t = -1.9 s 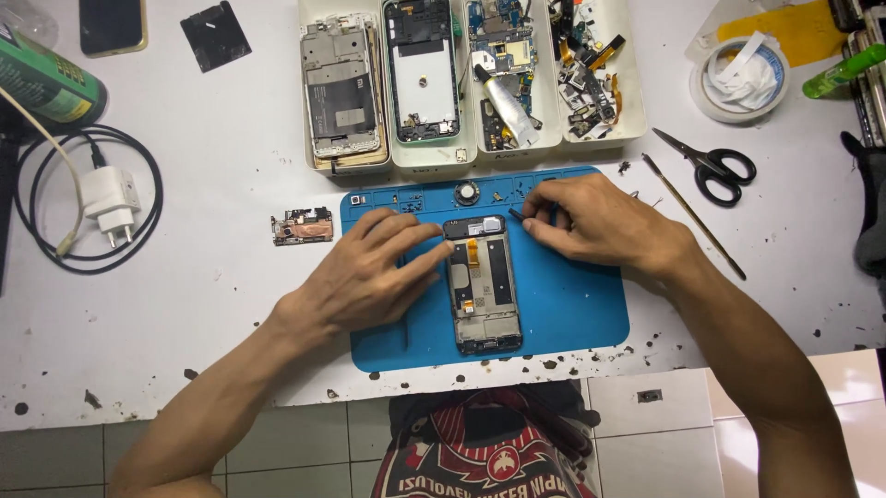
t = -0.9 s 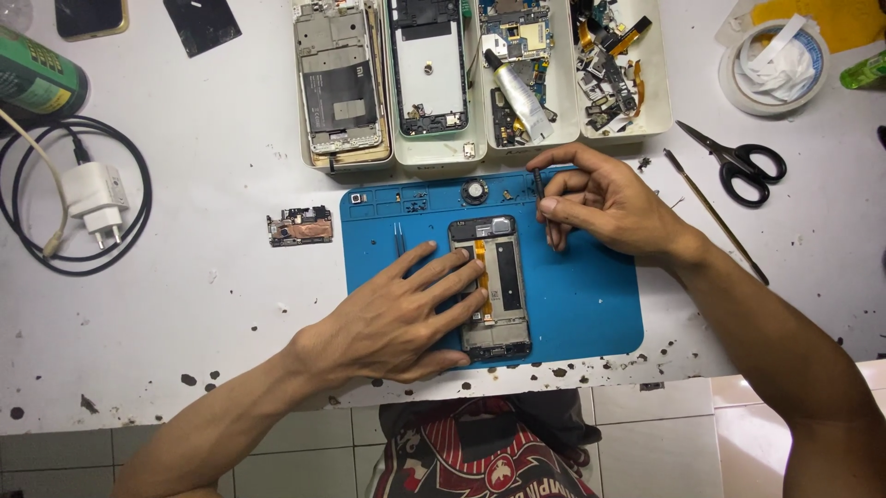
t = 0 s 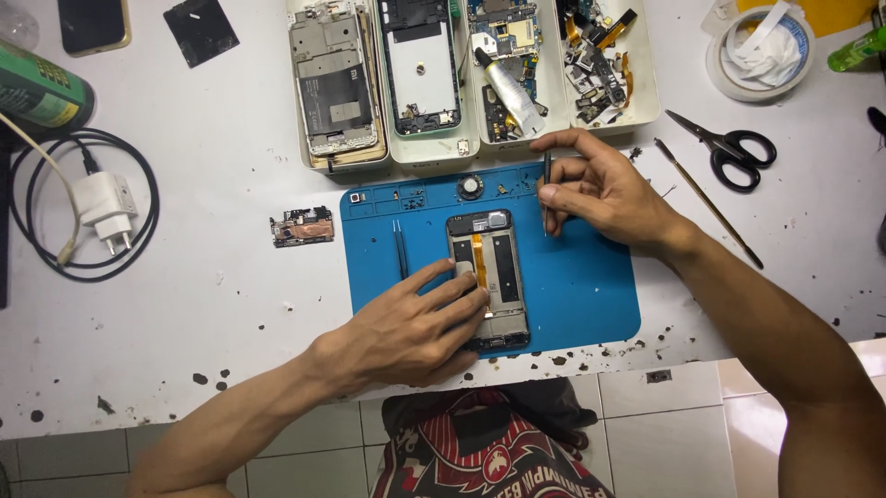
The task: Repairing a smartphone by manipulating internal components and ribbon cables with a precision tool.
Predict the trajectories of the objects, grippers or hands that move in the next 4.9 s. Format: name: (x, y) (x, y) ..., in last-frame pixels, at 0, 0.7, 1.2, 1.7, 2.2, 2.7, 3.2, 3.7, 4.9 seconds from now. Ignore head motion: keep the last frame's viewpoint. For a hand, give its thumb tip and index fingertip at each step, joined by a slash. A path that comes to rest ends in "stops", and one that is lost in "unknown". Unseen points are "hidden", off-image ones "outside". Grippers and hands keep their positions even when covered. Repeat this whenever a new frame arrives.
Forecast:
small black precision screwdriver: (547, 183) (535, 193) (515, 192) (508, 186) (508, 189) (501, 190) stops
left hand: (480, 352)/(479, 315) (480, 362)/(481, 315) (487, 359)/(474, 328) (498, 363)/(489, 325) (499, 351)/(485, 323) (499, 344)/(485, 319) (499, 344)/(486, 321) (501, 346)/(490, 323) (502, 348)/(489, 331)
right hand: (544, 194)/(531, 149) (541, 184)/(531, 185) (517, 188)/(509, 184) (511, 180)/(503, 174) (517, 175)/(514, 164) (505, 186)/(500, 172) (503, 189)/(500, 174) (504, 187)/(500, 171) (494, 190)/(491, 176)

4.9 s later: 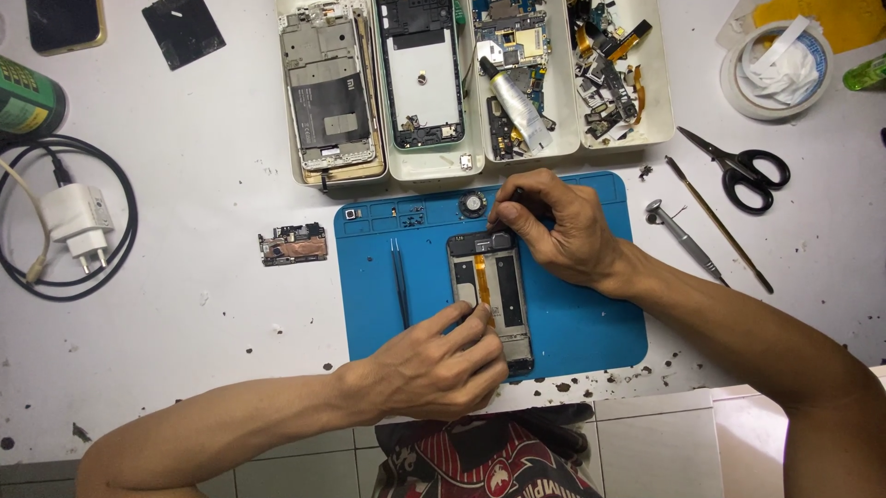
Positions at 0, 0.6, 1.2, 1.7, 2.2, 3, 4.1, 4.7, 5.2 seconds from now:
small black precision screwdriver: (501, 213) (501, 214) (506, 223) (503, 220) (491, 227) stops
right hand: (501, 212)/(498, 197) (498, 216)/(495, 205) (489, 233)/(494, 224) (490, 233)/(491, 218) (498, 234)/(480, 217) (496, 234)/(483, 213) stops

